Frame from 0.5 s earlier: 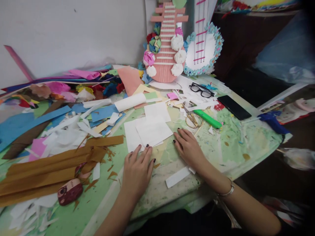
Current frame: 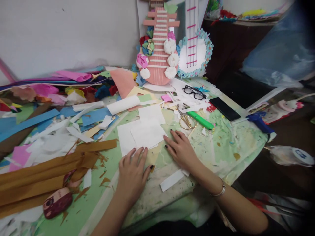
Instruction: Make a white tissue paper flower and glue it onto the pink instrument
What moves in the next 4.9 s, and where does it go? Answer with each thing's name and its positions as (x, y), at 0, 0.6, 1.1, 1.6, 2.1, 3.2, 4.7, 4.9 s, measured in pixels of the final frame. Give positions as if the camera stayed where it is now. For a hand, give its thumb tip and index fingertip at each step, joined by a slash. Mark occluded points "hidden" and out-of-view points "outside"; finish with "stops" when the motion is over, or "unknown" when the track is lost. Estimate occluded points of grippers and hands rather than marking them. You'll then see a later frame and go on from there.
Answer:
gold-handled scissors: (185, 119) (185, 119) (186, 120) (184, 117) (167, 114) (166, 121) (164, 133) (165, 134)
white tissue paper piece: (147, 134) (147, 134) (155, 130) (130, 109) (116, 101) (140, 108) (140, 125) (140, 127)
left hand: (147, 163)/(147, 149) (143, 158)/(144, 154) (158, 145)/(157, 141) (130, 101)/(130, 103) (115, 97)/(108, 95) (141, 107)/(139, 102) (147, 127)/(150, 124) (147, 129)/(150, 128)
right hand: (168, 145)/(164, 137) (170, 147)/(165, 137) (188, 125)/(185, 120) (188, 123)/(186, 115) (174, 110)/(159, 115) (168, 119)/(155, 127) (167, 138)/(152, 140) (167, 138)/(152, 139)

